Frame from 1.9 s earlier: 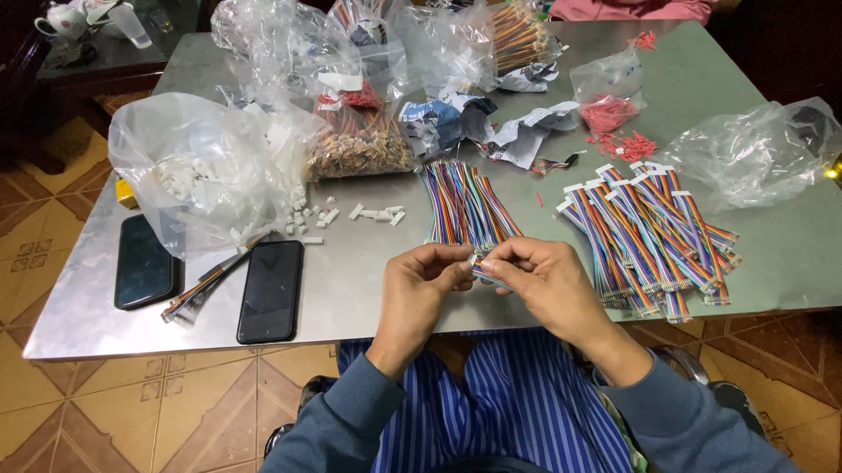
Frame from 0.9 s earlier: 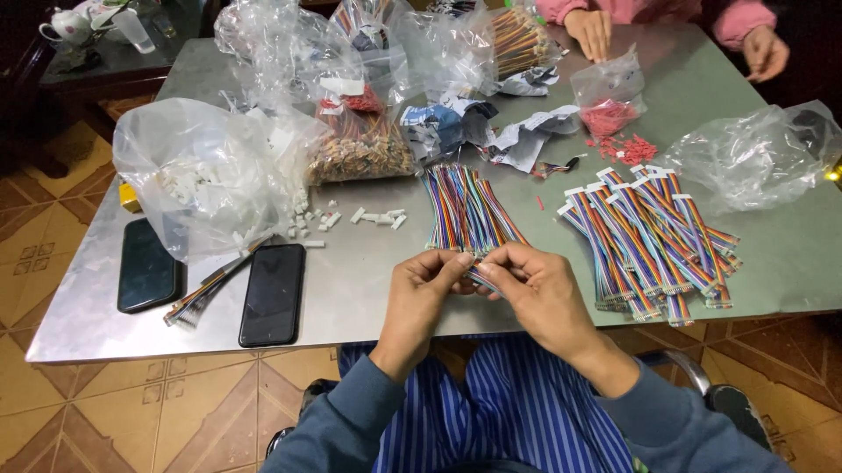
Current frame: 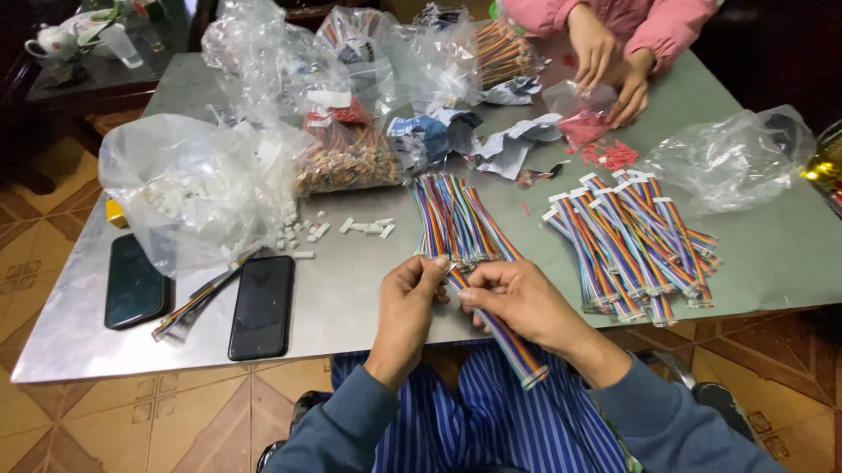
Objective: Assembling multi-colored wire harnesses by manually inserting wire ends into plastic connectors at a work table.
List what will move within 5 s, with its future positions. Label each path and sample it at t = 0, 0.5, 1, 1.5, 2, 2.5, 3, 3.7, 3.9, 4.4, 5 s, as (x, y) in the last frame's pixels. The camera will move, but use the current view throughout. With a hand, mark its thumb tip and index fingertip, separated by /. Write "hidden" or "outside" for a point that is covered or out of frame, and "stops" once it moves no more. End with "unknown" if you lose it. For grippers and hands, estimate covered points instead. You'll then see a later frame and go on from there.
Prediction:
rainbow wire harness with white connector: (499, 327) (612, 243) hidden hidden hidden hidden hidden hidden hidden hidden hidden
multi-colored wire harness: (495, 230) (495, 230) (493, 230) (489, 231) (437, 230) (437, 231) (450, 229) (482, 243) (494, 265) (495, 304) (479, 313)
left hand: (444, 258)/(449, 282) (402, 238)/(409, 250) (434, 258)/(431, 261) (481, 274)/(462, 264) (460, 279)/(446, 258) (455, 277)/(434, 246) (454, 281)/(433, 241) (475, 305)/(462, 251) (484, 324)/(478, 267) (471, 269)/(465, 260) (457, 261)/(461, 266)
right hand: (463, 292)/(458, 293) (584, 203)/(592, 214) (504, 248)/(508, 231) (494, 246)/(497, 232) (460, 241)/(455, 243) (459, 254)/(455, 265) (452, 271)/(459, 273) (465, 268)/(470, 267) (481, 246)/(488, 246) (471, 255)/(480, 260) (453, 281)/(465, 285)

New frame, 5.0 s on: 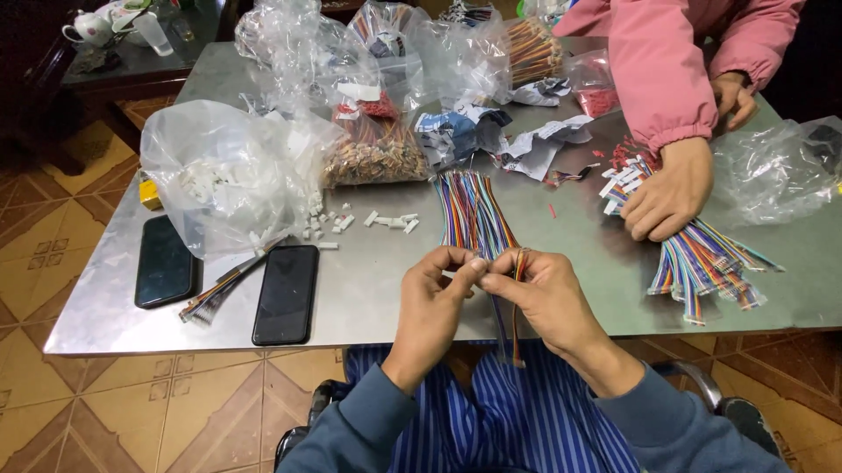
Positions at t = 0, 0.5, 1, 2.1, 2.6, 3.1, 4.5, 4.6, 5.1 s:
multi-colored wire harness: (508, 313) (536, 333) (527, 297) (545, 294) (509, 262) (487, 271) (491, 277) stops
white plastic connector: hidden hidden hidden hidden (449, 263) (459, 266) (471, 275) stops
left hand: (483, 259)/(486, 264) (489, 279)/(480, 282) (488, 266)/(477, 258) (437, 272)/(430, 272) (447, 261)/(458, 259) (452, 263)/(457, 252) (470, 282)/(472, 261) stops
right hand: (477, 280)/(488, 284) (485, 306)/(500, 304) (483, 263)/(492, 272) (502, 264)/(521, 281) (495, 269)/(517, 284) (485, 283)/(486, 287) (488, 287)/(492, 292) stops

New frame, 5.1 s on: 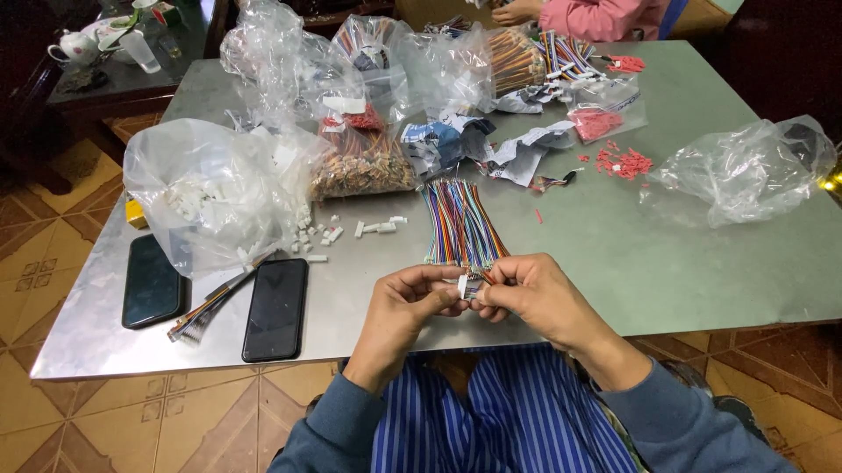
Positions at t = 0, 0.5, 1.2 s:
left hand: (460, 296)/(462, 272) (445, 281)/(453, 271) (458, 276)/(459, 285)
right hand: (477, 299)/(485, 304) (471, 291)/(474, 298) (466, 291)/(467, 293)

